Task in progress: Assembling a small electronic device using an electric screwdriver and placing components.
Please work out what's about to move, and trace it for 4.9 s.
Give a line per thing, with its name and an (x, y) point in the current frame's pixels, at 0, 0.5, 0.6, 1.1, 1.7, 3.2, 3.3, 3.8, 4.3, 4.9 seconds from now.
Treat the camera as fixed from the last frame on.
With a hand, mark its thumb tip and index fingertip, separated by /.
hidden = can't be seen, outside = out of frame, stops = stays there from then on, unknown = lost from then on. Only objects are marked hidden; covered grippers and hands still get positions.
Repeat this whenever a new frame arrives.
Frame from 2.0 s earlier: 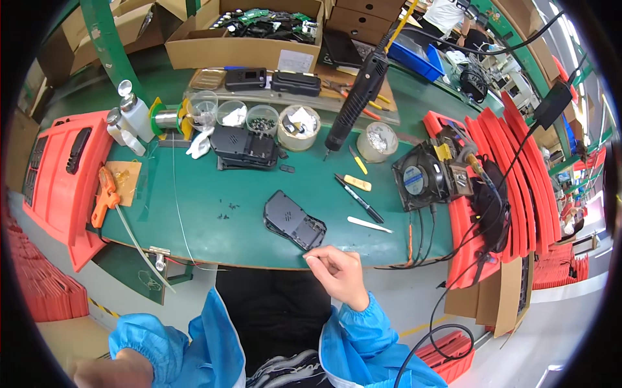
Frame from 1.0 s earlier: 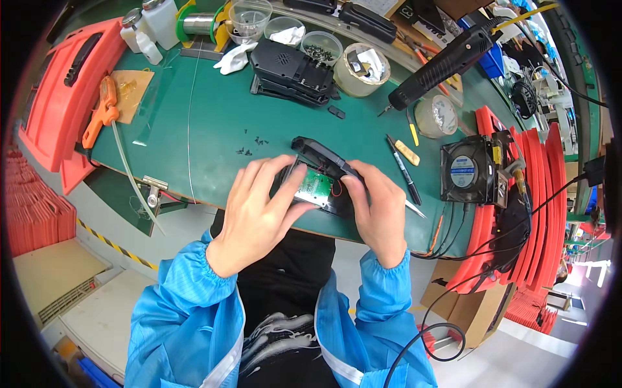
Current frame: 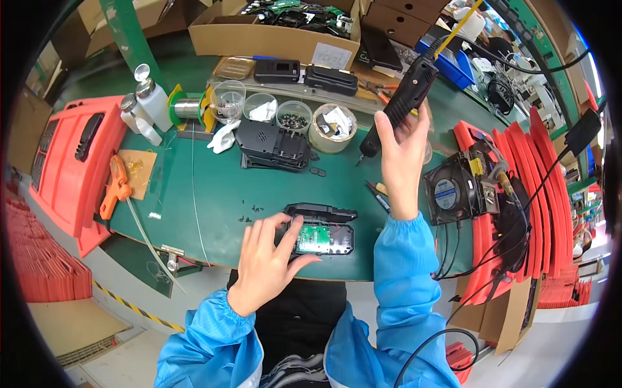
black electric screwdriver: (400, 103) (458, 179) (457, 208) (359, 217) (348, 206) (358, 230) (367, 228) (366, 217) (356, 220) (355, 225)
left hand: (310, 258)/(300, 219) (312, 254)/(301, 215) (313, 253)/(301, 215) (314, 258)/(302, 218) (312, 258)/(300, 219) (288, 236)/(282, 226) (266, 225)/(260, 217) (310, 258)/(303, 223) unknown
right hand: (383, 113)/(414, 101) (489, 175)/(460, 131) (521, 243)/(478, 156) (380, 220)/(361, 156) (335, 199)/(342, 158) (407, 227)/(382, 162) (404, 220)/(385, 161) (388, 203)/(377, 159) (362, 206)/(363, 168) (372, 209)/(371, 161)

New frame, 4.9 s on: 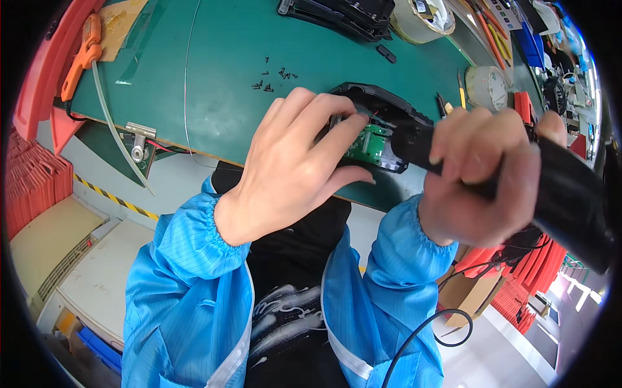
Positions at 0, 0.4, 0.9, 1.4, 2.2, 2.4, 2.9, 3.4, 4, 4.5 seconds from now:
black electric screwdriver: (510, 178) (505, 210) (499, 203) (499, 216) (512, 166) (505, 159) (505, 160) (508, 162) (497, 217) (499, 208)
left hand: (350, 167)/(359, 122) (302, 117)/(301, 107) (339, 168)/(359, 142) (337, 164)/(359, 140) (275, 104)/(279, 83) (325, 153)/(339, 122) (342, 173)/(365, 144) (342, 172)/(366, 141) (343, 161)/(354, 141) (321, 150)/(343, 133)
right hand: (537, 165)/(546, 93) (528, 248)/(555, 151) (506, 214)/(533, 131) (504, 201)/(512, 167) (544, 171)/(548, 104) (535, 154)/(536, 91) (522, 142)/(524, 84) (530, 136)/(531, 90) (551, 258)/(570, 165) (516, 232)/(539, 145)

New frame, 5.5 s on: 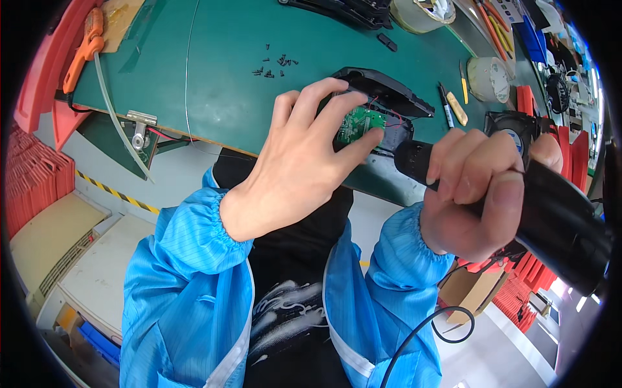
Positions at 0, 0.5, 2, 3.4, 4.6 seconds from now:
black electric screwdriver: (510, 201) (551, 114) (542, 13) stops
black device front shell: (372, 130) (367, 128) (359, 141) (356, 174) (356, 174)
green circuit board: (363, 126) (363, 126) (358, 140) (390, 115) (390, 108)
left hand: (334, 158)/(374, 136) (267, 89)/(274, 70) (312, 190)/(335, 162) (351, 108)/(361, 85) (360, 113)/(359, 95)
right hand: (524, 195)/(542, 130) (574, 102)/(547, 80) (387, 180)/(379, 138) (415, 125)/(412, 117) (467, 28)/(465, 10)

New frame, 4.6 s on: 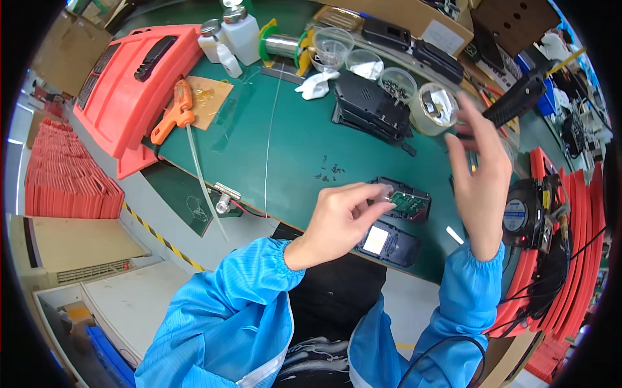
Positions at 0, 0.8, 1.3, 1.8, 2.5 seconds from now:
left hand: (387, 206)/(387, 194) (389, 211)/(390, 199) (394, 218)/(396, 200) (396, 215)/(400, 198) (396, 206)/(395, 191)
right hand: (458, 132)/(455, 117) (233, 17)/(261, 6) (237, 18)/(265, 9) (247, 9)/(271, 2) (406, 56)/(410, 53)

